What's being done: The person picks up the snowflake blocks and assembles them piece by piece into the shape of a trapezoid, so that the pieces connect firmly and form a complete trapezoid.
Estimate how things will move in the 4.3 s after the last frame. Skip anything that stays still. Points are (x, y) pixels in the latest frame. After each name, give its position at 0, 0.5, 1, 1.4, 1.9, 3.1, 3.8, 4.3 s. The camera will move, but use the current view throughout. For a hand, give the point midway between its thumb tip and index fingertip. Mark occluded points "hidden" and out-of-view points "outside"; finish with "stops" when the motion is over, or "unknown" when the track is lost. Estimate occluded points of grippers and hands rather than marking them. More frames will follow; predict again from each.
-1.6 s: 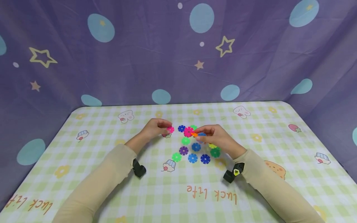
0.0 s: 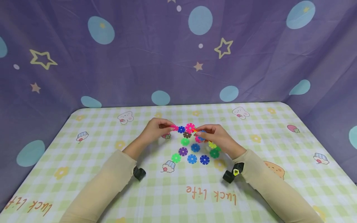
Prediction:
multicolored snowflake block chain: (199, 133) (200, 132) (200, 133) (201, 135) (203, 138) (199, 143) (202, 146) (202, 146)
pink snowflake block: (175, 128) (182, 127) (185, 125) (186, 126) (189, 127) (188, 130) (192, 132) (192, 132)
left hand: (170, 128) (177, 127) (178, 126) (180, 126) (183, 128) (183, 129) (181, 134) (171, 152)

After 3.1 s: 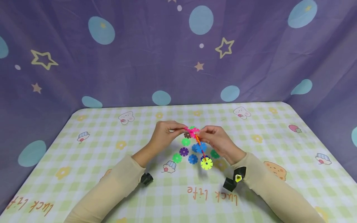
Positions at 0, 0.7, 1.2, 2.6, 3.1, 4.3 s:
light green snowflake block: (177, 158) (177, 158) (177, 158) (175, 160) (174, 161) (175, 143)
left hand: (184, 129) (182, 134) (172, 152) (172, 159) (172, 161) (171, 141)

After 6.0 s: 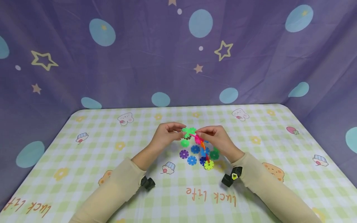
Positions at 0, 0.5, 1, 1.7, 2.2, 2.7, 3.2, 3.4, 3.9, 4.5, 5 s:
purple snowflake block: (184, 154) (184, 154) (184, 154) (184, 154) (184, 154) (184, 154) (184, 154) (184, 154) (180, 155) (177, 146) (178, 131)
left hand: (182, 130) (181, 130) (181, 128) (183, 130) (182, 132) (178, 145) (180, 153) (180, 154) (178, 154) (172, 145) (172, 131)

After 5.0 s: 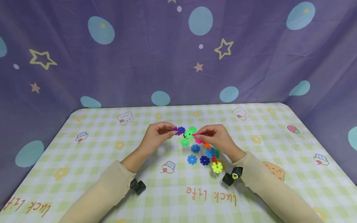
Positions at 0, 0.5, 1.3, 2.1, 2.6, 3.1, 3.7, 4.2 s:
pink snowflake block: (196, 134) (196, 135) (197, 133) (198, 133) (198, 135) (203, 138) stops
purple snowflake block: (178, 131) (180, 130) (183, 130) (185, 131) (185, 131) (187, 134) stops
left hand: (172, 130) (174, 131) (178, 130) (180, 130) (180, 131) (181, 133) (176, 129) (178, 130)

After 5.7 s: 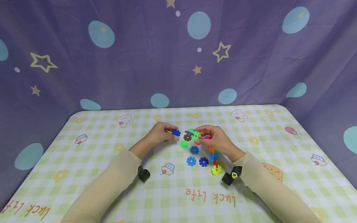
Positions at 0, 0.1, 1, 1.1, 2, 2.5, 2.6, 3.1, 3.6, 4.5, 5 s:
multicolored snowflake block chain: (211, 151) (212, 151) (212, 150) (212, 150) (212, 150) (209, 154) (210, 155) (217, 166) (218, 171) (218, 171) (215, 169)
pink snowflake block: (205, 138) (205, 138) (205, 136) (205, 136) (205, 137) (203, 144) (202, 146) (211, 155) (213, 161) (214, 161) (212, 159)
light green snowflake block: (195, 136) (195, 136) (196, 135) (196, 135) (196, 135) (194, 139) (195, 140) (205, 150) (208, 155) stops
purple snowflake block: (189, 133) (189, 133) (189, 132) (189, 132) (189, 133) (190, 136) (190, 136) (199, 144) (204, 149) (205, 149) (204, 146)
dark blue snowflake block: (176, 133) (176, 132) (179, 130) (180, 129) (183, 132) (184, 131) (185, 132) (194, 139) (200, 143) (200, 142) (201, 139)
left hand: (174, 133) (174, 132) (177, 129) (178, 130) (181, 132) (181, 130) (181, 131) (190, 138) (179, 140) (182, 146) (181, 148)
right hand: (190, 136) (190, 136) (190, 135) (190, 135) (191, 136) (189, 135) (190, 135) (194, 139) (197, 142) (198, 142) (197, 139)

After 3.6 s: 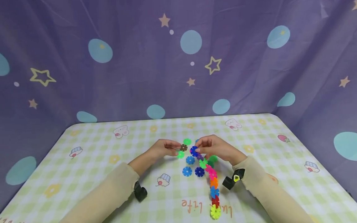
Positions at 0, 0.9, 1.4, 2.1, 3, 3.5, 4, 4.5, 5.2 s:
multicolored snowflake block chain: (214, 179) (214, 179) (210, 177) (204, 176) (185, 174) (182, 177) (177, 172) (174, 171) (172, 171)
pink snowflake block: (209, 168) (209, 169) (207, 167) (203, 164) (190, 164) (188, 166) (183, 164) stops
light green snowflake block: (203, 163) (204, 163) (202, 160) (199, 158) (191, 157) (189, 160) (185, 158) hidden hidden
purple snowflake block: (199, 157) (200, 156) (199, 154) (198, 150) (193, 151) (191, 153) (189, 154) (189, 153) (189, 156)
dark blue snowflake block: (195, 151) (195, 150) (196, 147) (196, 143) (194, 144) (193, 147) stops
light green snowflake block: (181, 155) (180, 156) (178, 156) (177, 156) (177, 146) (182, 150) (183, 150) stops
left hand: (175, 149) (178, 155) (177, 157) (176, 157) (176, 147) (180, 149) (182, 150) (182, 150) (184, 152)
right hand: (192, 150) (193, 150) (192, 147) (192, 143) (191, 144) (189, 147) (190, 147) (190, 149) (190, 152)

